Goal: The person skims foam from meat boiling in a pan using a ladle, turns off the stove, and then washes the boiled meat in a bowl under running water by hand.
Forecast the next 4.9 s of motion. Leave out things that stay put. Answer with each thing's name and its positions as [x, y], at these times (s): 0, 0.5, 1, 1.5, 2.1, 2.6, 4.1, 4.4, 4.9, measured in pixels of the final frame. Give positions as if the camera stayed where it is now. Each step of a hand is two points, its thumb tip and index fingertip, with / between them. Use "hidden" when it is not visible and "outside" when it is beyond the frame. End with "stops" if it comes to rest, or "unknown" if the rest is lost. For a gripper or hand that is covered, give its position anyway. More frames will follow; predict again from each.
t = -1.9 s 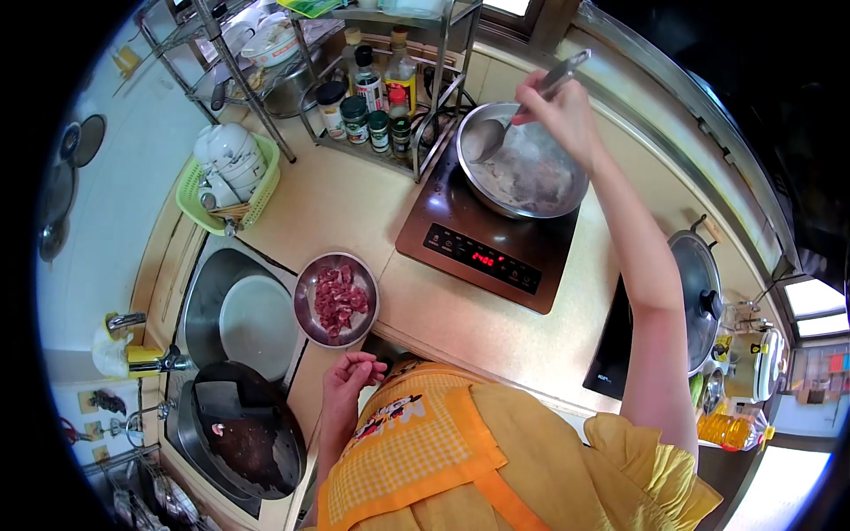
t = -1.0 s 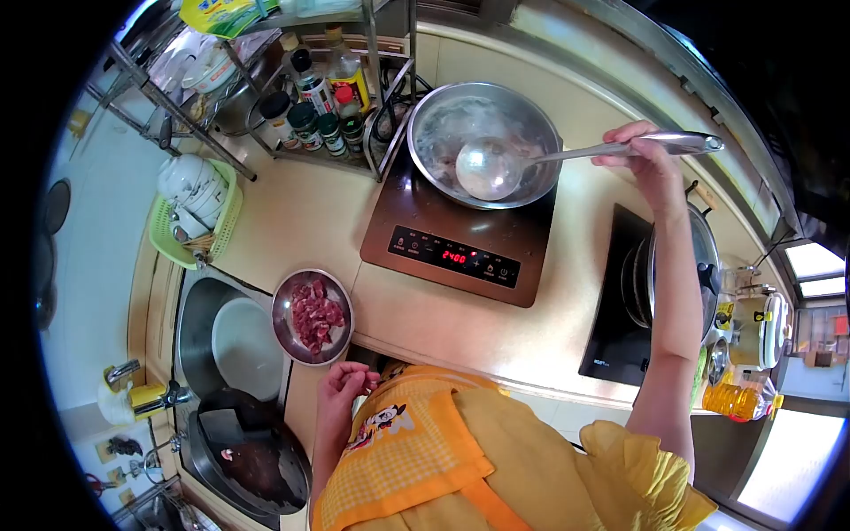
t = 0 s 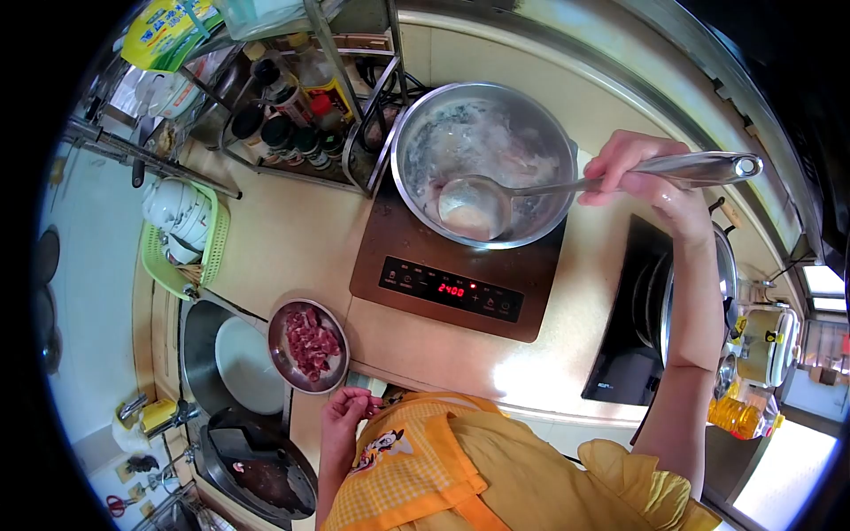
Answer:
steel ladle: [571, 186] [527, 138] [541, 101] [162, 416] [211, 519] [176, 449] [632, 201] [619, 192] [610, 191]
left hand: [364, 398]/[368, 394] [361, 404]/[364, 400] [352, 422]/[357, 416] [312, 470]/[315, 463] [296, 519]/[295, 516] [305, 482]/[308, 477] [368, 406]/[372, 401] stops
right hand: [632, 180]/[612, 186] [576, 110]/[558, 113] [655, 62]/[623, 62] [112, 410]/[123, 403] [217, 518]/[214, 521] [175, 424]/[174, 430] [657, 262]/[648, 237] [652, 242]/[643, 226] [641, 220]/[638, 216]

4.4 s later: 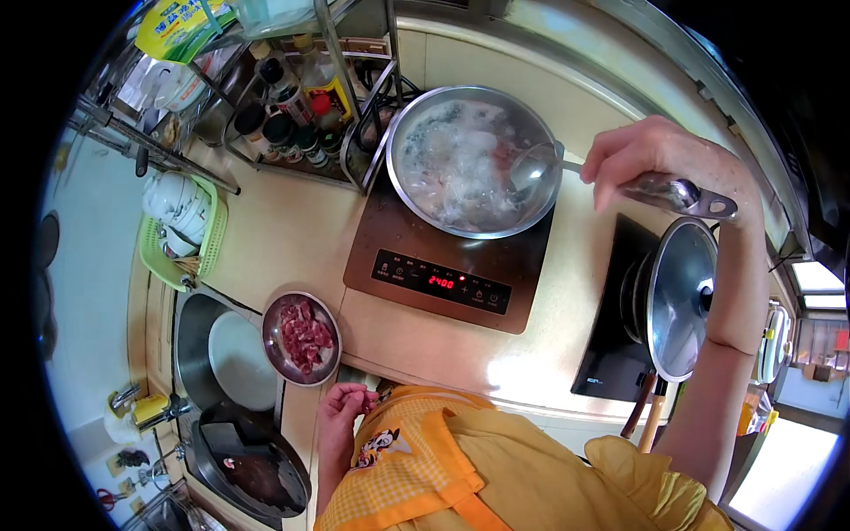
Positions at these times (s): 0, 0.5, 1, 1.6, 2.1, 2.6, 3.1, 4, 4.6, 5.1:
steel ladle: [591, 171] [584, 172] [547, 149] [470, 107] [466, 85] [515, 74] [549, 100] [542, 92] [497, 134] [533, 198]
left hand: [360, 393]/[363, 389] [361, 393]/[365, 389] [358, 394]/[361, 390] [354, 395]/[357, 391] [352, 396]/[356, 392] [356, 395]/[360, 390] [357, 395]/[360, 391] [354, 397]/[357, 393] [351, 399]/[355, 396] [351, 408]/[354, 404]
right hand: [624, 214]/[615, 201] [614, 198]/[611, 193] [561, 129]/[558, 137] [477, 59]/[478, 72] [489, 24]/[484, 38] [553, 34]/[546, 46] [599, 80]/[589, 87] [569, 64]/[570, 77] [514, 114]/[516, 125] [595, 187]/[579, 184]

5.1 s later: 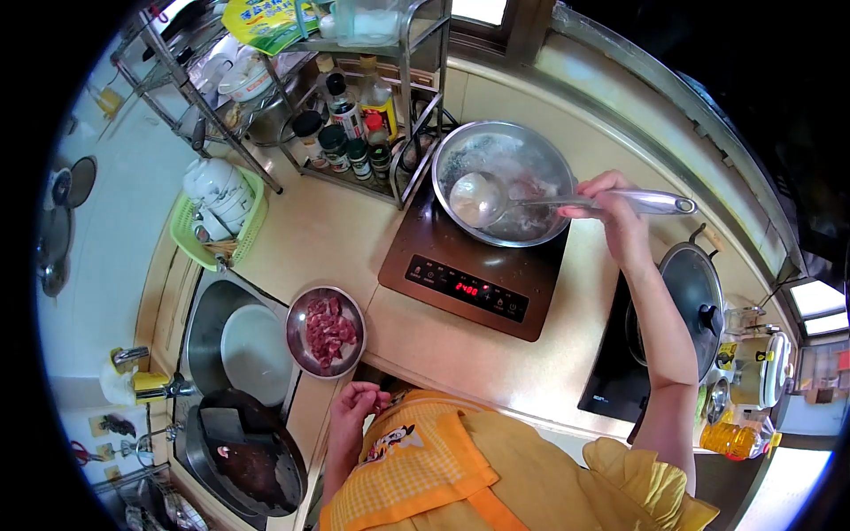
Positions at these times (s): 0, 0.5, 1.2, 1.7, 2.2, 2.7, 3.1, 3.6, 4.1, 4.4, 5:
steel ladle: [555, 202] [501, 229] [148, 466] [173, 470] [383, 272] [544, 235] [553, 199] [552, 251] [540, 224] [551, 216] [569, 226]
left hand: [373, 391]/[376, 389] [340, 426]/[345, 420] [284, 503]/[285, 499] [283, 490]/[284, 484] [335, 431]/[341, 426] [372, 402]/[377, 399] [378, 392]/[382, 389] [384, 390]/[388, 388] [376, 393]/[382, 390] [375, 394]/[379, 391] [381, 393]/[386, 390]
right hand: [601, 193]/[590, 191] [623, 204]/[589, 210] [135, 469]/[139, 467] [177, 479]/[172, 477] [428, 319]/[421, 305] [555, 256]/[551, 248] [591, 207]/[582, 203] [575, 294]/[566, 284] [559, 257]/[553, 249] [586, 221]/[578, 218] [596, 250]/[587, 243]

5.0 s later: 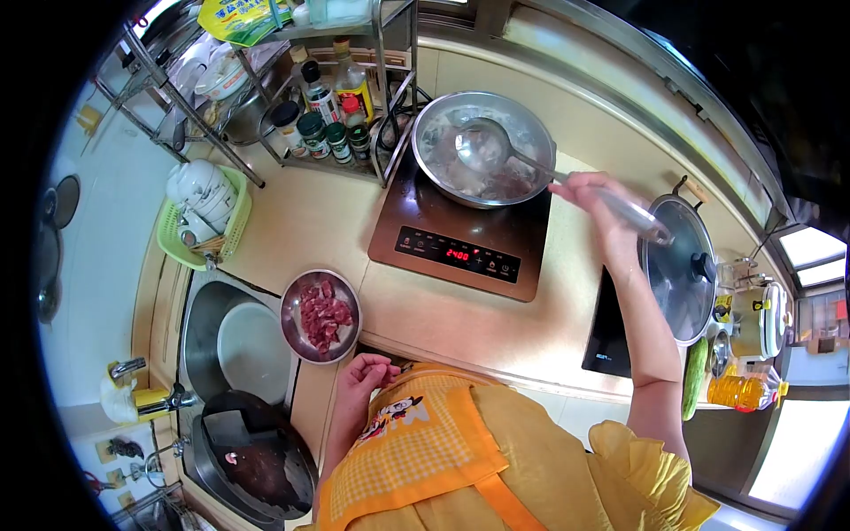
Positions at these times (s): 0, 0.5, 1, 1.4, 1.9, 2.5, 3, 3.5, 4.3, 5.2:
steel ladle: [551, 174] [498, 211] [537, 191] [540, 199] [529, 187] [508, 195] stops
round dark cutting board: [258, 451] [258, 451] [258, 451] [258, 451] [258, 451] [258, 451] [258, 451] [261, 454] [273, 433] [274, 434]
chrome swivel faucet: [137, 404] [137, 404] [137, 404] [137, 404] [137, 404] [137, 404] [137, 404] [137, 404] [137, 404] [146, 459]
left hand: [382, 366]/[387, 363] [382, 367]/[386, 363] [382, 366]/[386, 362] [379, 367]/[383, 363] [375, 368]/[379, 364] [366, 378]/[372, 374] [301, 454]/[302, 449] [241, 496]/[238, 495] [244, 473]/[241, 478] [255, 486]/[247, 486]
right hand: [581, 190]/[571, 184] [525, 255]/[506, 238] [551, 230]/[537, 215] [565, 249]/[544, 235] [545, 226]/[527, 213] [524, 229]/[494, 208] [345, 366]/[313, 355] [259, 435]/[255, 409] [294, 426]/[287, 387] [184, 477]/[158, 454]

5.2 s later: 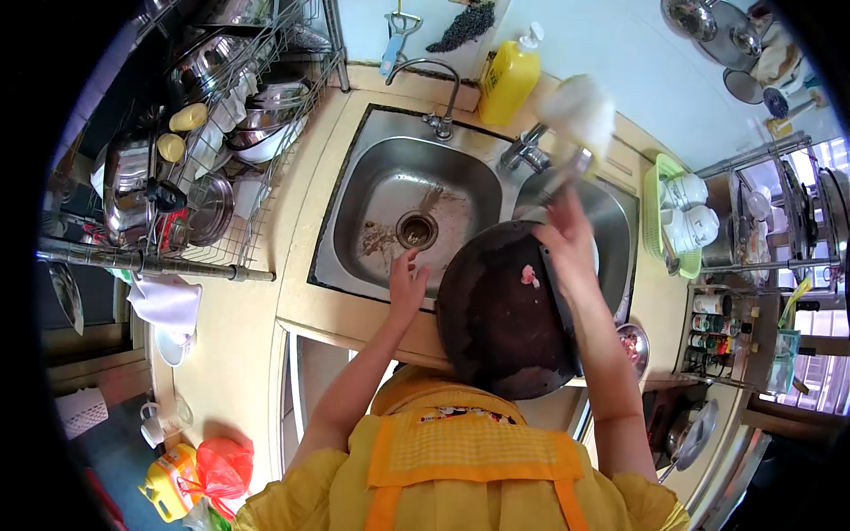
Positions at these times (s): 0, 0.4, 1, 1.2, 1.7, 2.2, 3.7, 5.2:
chrome swivel faucet: [545, 126] [491, 97] stops
left hand: [426, 267]/[417, 250] [437, 242]/[435, 232] [434, 181]/[437, 179] [421, 154]/[429, 153] [393, 155]/[414, 148] [355, 222]/[360, 210] [418, 145]/[431, 148] [430, 163]/[427, 163]
right hand: [541, 223]/[564, 171] [530, 163]/[522, 150] [592, 181]/[565, 168] [538, 167]/[530, 161] [453, 144]/[440, 140] [367, 191]/[358, 194] [461, 177]/[452, 162] [552, 164]/[560, 166]

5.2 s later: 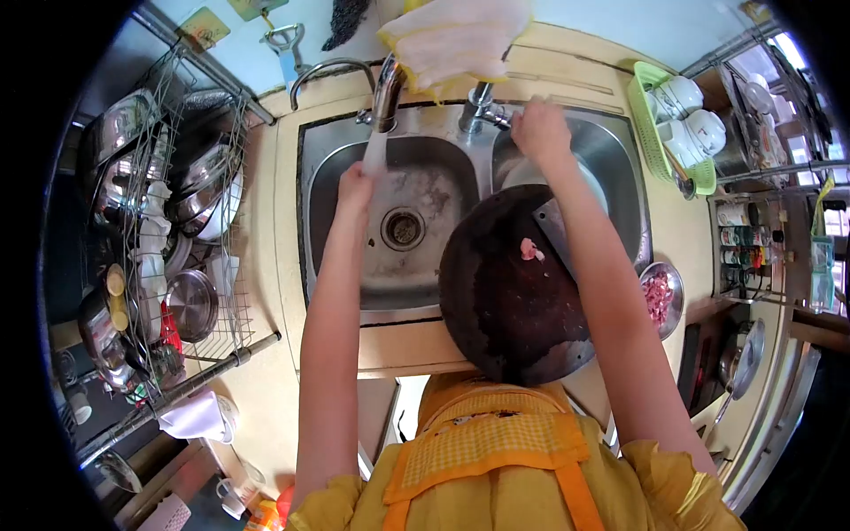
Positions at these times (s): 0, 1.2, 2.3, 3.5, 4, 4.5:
steel pan of boiled meat: [742, 360] [742, 360] [746, 361] [741, 358] [743, 366] [718, 360]
left hand: [379, 166]/[377, 166] [658, 284]/[675, 259] [749, 337]/[749, 330] [749, 327]/[752, 322] [750, 337]/[753, 329] [703, 358]/[710, 334]
right hand: [513, 120]/[524, 118] [727, 371]/[740, 356] [741, 413]/[746, 414] [740, 409]/[739, 401] [747, 420]/[746, 409] [747, 405]/[743, 390]

